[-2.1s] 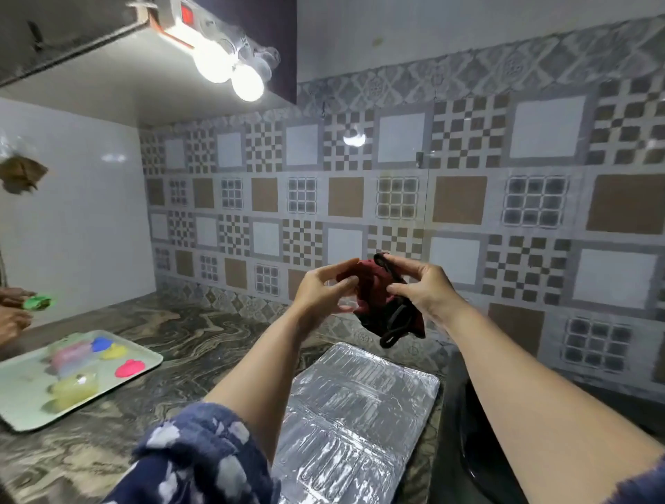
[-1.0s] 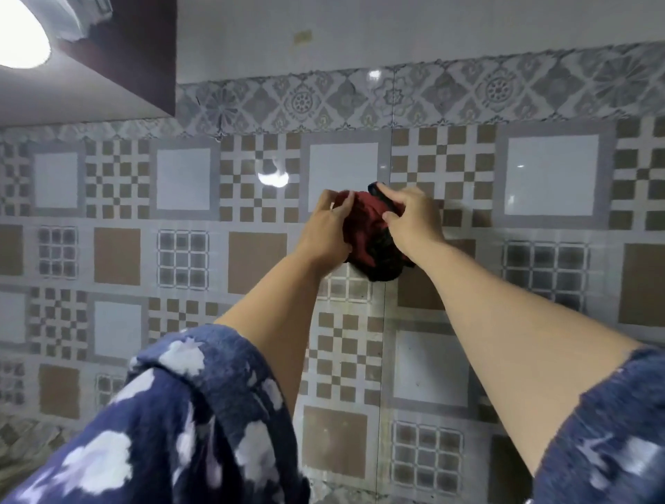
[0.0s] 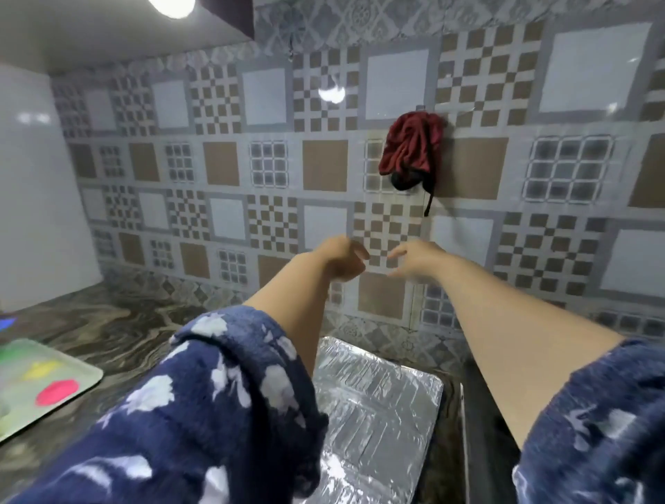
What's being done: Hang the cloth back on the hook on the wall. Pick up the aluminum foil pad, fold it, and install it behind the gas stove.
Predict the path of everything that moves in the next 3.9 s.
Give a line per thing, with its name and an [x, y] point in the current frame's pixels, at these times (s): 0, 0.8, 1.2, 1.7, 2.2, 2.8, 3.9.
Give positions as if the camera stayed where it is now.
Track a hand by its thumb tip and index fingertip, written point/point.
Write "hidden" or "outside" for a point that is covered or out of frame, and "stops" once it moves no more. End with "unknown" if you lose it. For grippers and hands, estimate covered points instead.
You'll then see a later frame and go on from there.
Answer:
aluminum foil splash guard: [369, 436] [369, 436] outside outside outside [255, 428] [291, 361]
left hand: [357, 264]/[368, 258] outside outside outside outside/[3, 442] [30, 386]/[89, 329] [107, 332]/[123, 287]
right hand: [387, 274]/[387, 256] outside outside [179, 494]/[170, 499] [214, 377]/[189, 386] [293, 324]/[261, 315] [343, 292]/[298, 288]

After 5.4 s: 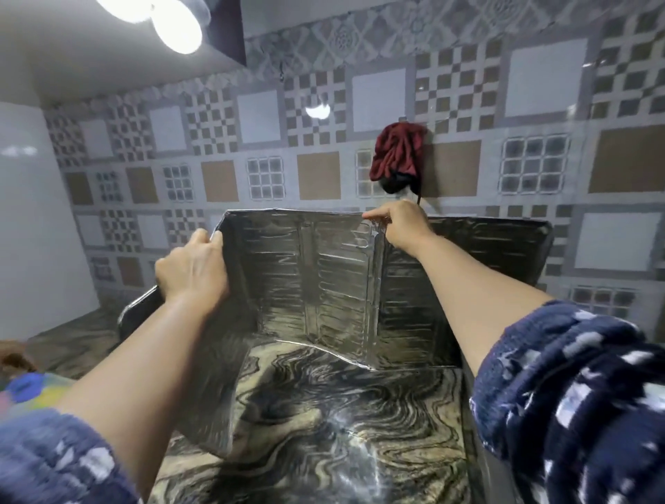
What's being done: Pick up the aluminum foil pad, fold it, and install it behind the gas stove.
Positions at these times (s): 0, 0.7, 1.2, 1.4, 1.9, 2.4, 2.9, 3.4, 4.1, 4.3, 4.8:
aluminum foil splash guard: [338, 291] [450, 273] [541, 281] [559, 285] [577, 295] [587, 299] [578, 301] [555, 307] [568, 309] [584, 307] [596, 310]
left hand: [205, 251]/[212, 239] [330, 245]/[339, 227] [399, 227]/[412, 211] [405, 237]/[420, 212] [409, 258]/[425, 228] [419, 263]/[435, 235] [403, 269]/[421, 241] [410, 282]/[425, 255] [421, 274]/[432, 265] [431, 267]/[439, 265] [449, 277]/[455, 265]
right hand: [395, 224]/[365, 213] [512, 214]/[482, 206] [591, 228]/[575, 204] [614, 231]/[593, 207] [623, 240]/[598, 218] [630, 233]/[603, 215] [607, 236]/[582, 226] [602, 263]/[574, 257] [613, 276]/[583, 265] [633, 264]/[601, 257] [623, 279]/[599, 263]

